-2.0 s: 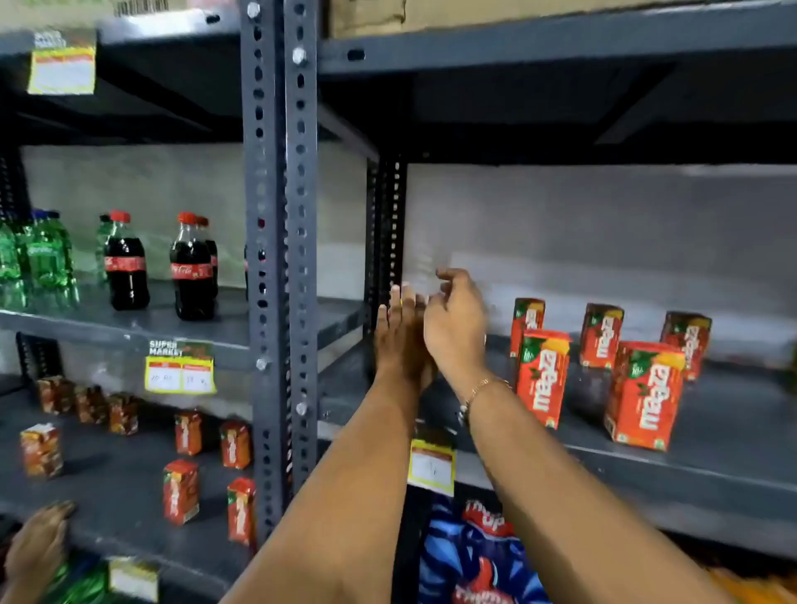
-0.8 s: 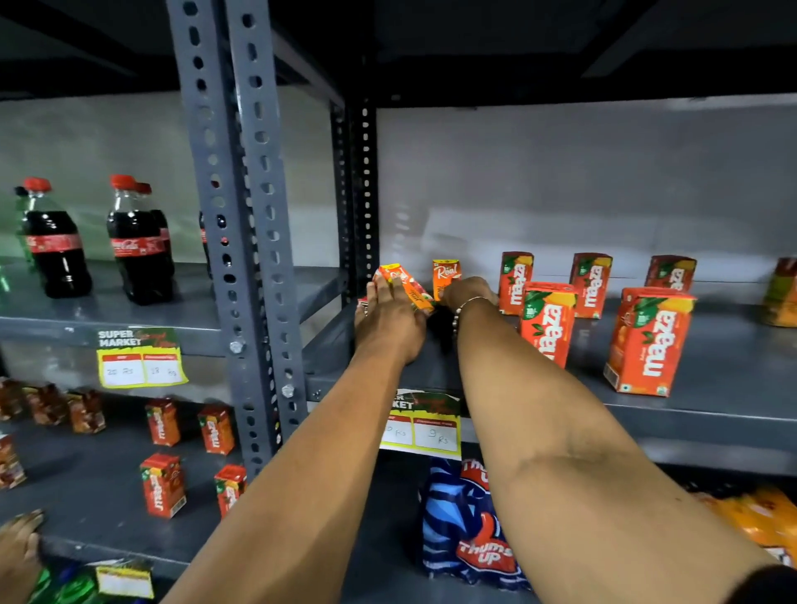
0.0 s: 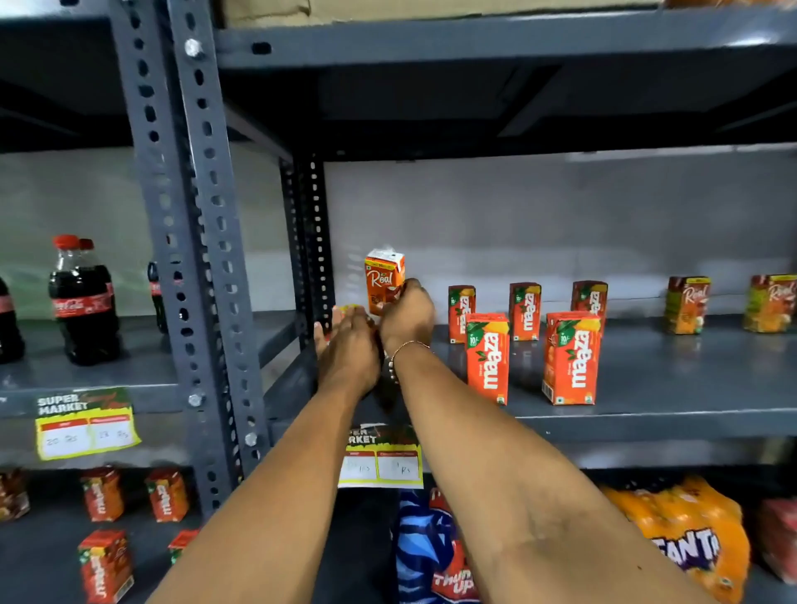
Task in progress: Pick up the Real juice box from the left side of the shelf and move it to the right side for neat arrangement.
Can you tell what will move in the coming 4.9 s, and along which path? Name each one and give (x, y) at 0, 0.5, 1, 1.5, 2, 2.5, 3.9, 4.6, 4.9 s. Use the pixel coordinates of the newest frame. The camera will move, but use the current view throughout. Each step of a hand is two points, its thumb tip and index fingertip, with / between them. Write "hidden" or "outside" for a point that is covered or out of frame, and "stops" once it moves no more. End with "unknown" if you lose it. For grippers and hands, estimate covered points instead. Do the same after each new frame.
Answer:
orange Real juice box: (384, 281) (456, 192) (785, 225) outside outside outside outside outside outside
left hand: (368, 334)/(361, 307) (419, 249)/(433, 227) (696, 288)/(653, 254) outside/(770, 317) outside outside/(784, 359) outside/(787, 365) outside/(785, 366) outside
right hand: (387, 303)/(395, 292) (446, 206)/(462, 208) (721, 249)/(727, 250) outside outside outside outside outside outside

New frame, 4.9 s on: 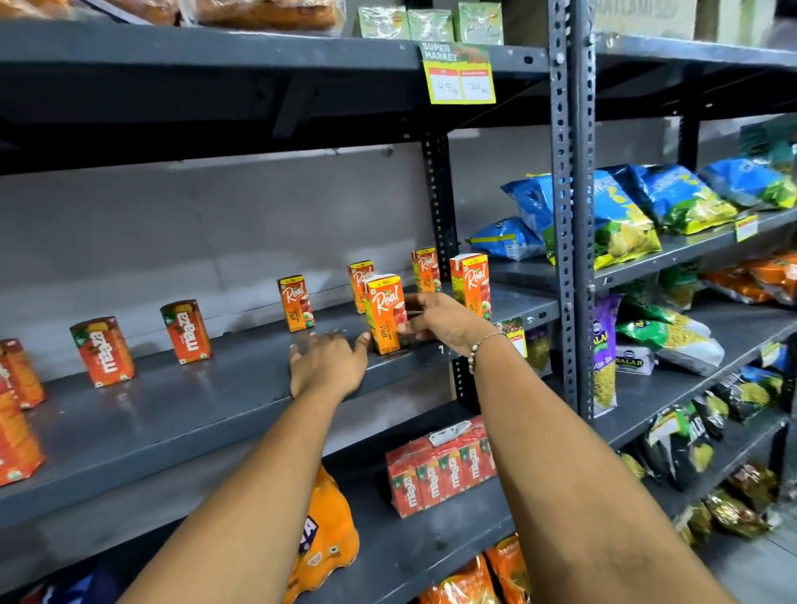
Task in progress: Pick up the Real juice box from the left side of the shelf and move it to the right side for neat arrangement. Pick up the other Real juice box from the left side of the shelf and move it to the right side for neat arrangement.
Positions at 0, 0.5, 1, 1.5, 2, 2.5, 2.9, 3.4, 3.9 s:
orange Real juice box: (386, 314) (343, 323) stops
orange Real juice box: outside outside outside outside outside outside outside (125, 269) (275, 327)
left hand: (365, 334)/(337, 339) (278, 332)/(270, 317) outside outside outside outside outside (46, 325)/(24, 285) (225, 362)/(206, 354)
right hand: (401, 333)/(399, 314) (287, 260)/(262, 199) outside outside outside outside outside (112, 311)/(129, 284) (273, 363)/(285, 333)

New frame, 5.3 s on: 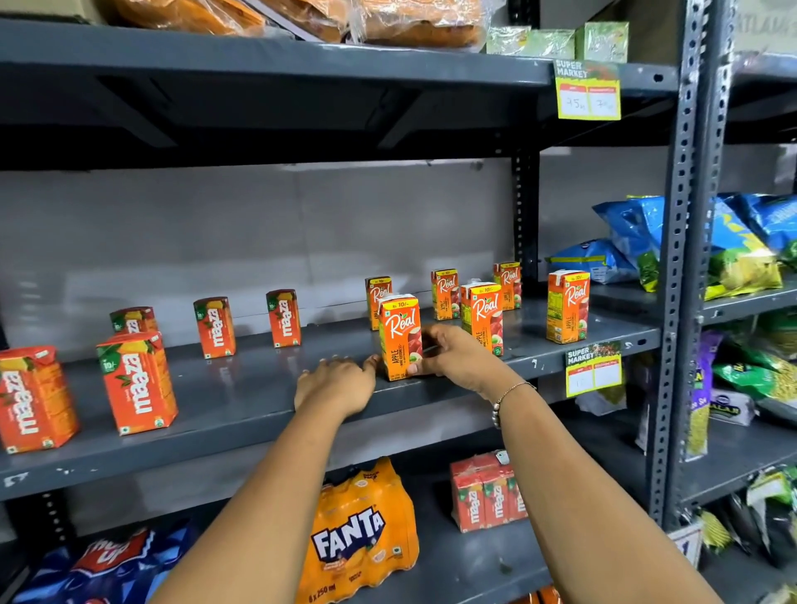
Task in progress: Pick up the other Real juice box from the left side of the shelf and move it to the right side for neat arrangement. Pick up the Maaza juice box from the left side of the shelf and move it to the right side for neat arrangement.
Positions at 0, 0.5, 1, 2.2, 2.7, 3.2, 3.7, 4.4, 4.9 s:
red-orange Maaza juice box: outside outside outside outside outside outside (2, 385) (1, 381) outside
left hand: (373, 356)/(349, 365) (371, 356)/(348, 364) (370, 355)/(348, 366) outside outside outside outside outside outside
right hand: (407, 370)/(407, 344) (404, 371)/(405, 346) (404, 373)/(405, 348) outside outside outside outside/(9, 373) outside outside

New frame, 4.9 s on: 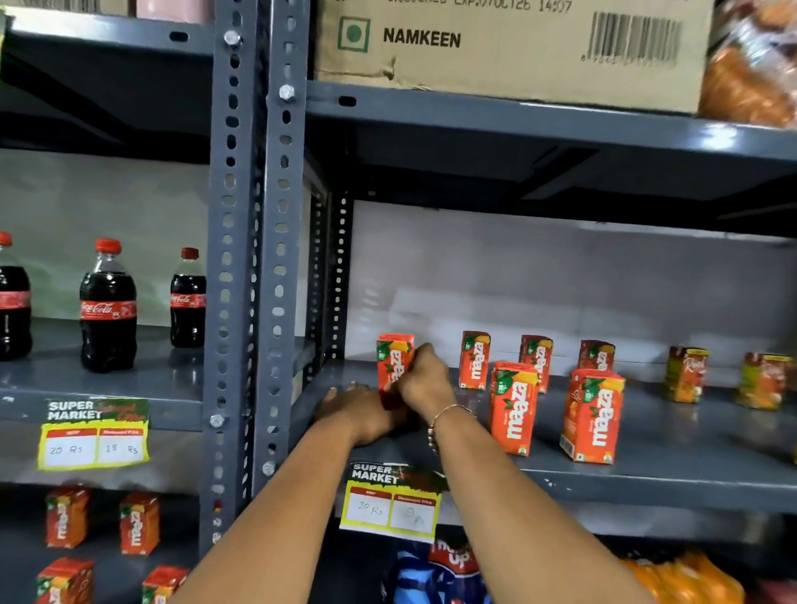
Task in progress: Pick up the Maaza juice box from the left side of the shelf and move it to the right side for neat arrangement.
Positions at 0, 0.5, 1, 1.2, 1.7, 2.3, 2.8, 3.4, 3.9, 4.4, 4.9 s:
red-orange Maaza juice box: (395, 366) (658, 282) (672, 423) (680, 425) (685, 424) (688, 423) (686, 424) (687, 424) (686, 425) (698, 426) (698, 426)
red-orange Maaza juice box: (513, 407) (513, 407) (513, 407) (513, 407) (524, 410) (532, 410) (529, 410) (529, 410) (508, 409) stops
left hand: (422, 408)/(397, 412) (442, 413)/(432, 413) (451, 422)/(438, 425) (452, 417)/(463, 410) (550, 460)/(514, 420) (566, 463)/(518, 426) (562, 463)/(513, 427) (564, 468)/(519, 428) (518, 455)/(512, 428) (543, 413)/(481, 360) (776, 433)/(677, 341)
right hand: (390, 379)/(410, 363) (634, 312)/(643, 284) (664, 448)/(657, 410) (670, 447)/(669, 410) (677, 464)/(673, 425) (678, 461)/(675, 422) (678, 461)/(665, 422) (677, 462)/(667, 423) (673, 461)/(664, 422) (709, 421)/(693, 392) outside

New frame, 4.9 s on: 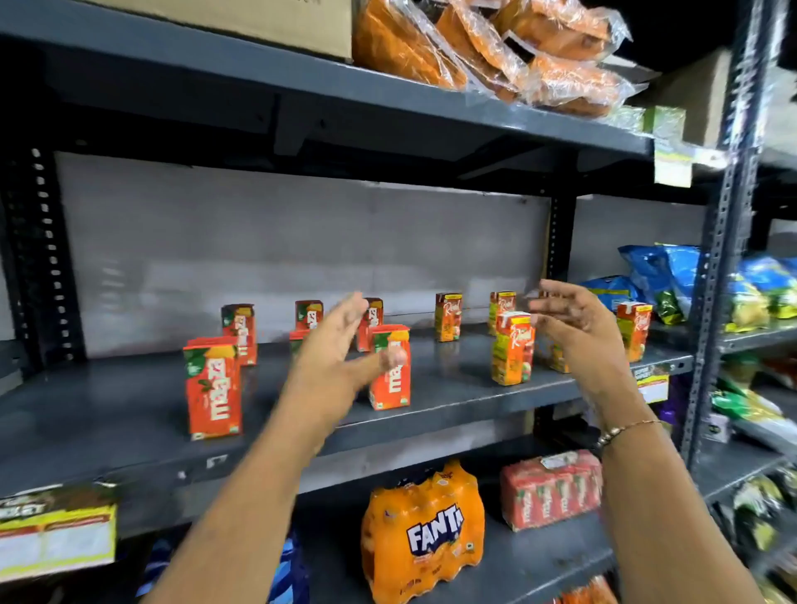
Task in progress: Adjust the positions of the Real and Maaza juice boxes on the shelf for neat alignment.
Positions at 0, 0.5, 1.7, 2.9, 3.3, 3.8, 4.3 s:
orange Real juice box: (559, 355) (559, 355) (559, 355) (567, 340) stops
left hand: (410, 365)/(361, 292) (398, 396)/(400, 364) (394, 399)/(374, 376) (584, 358)/(552, 334) (585, 358)/(562, 341) stops
right hand: (530, 318)/(538, 285) (517, 378)/(509, 339) (517, 374)/(506, 346) (637, 349)/(622, 329) (632, 352)/(616, 334) (639, 352)/(620, 334) (661, 353)/(623, 333)

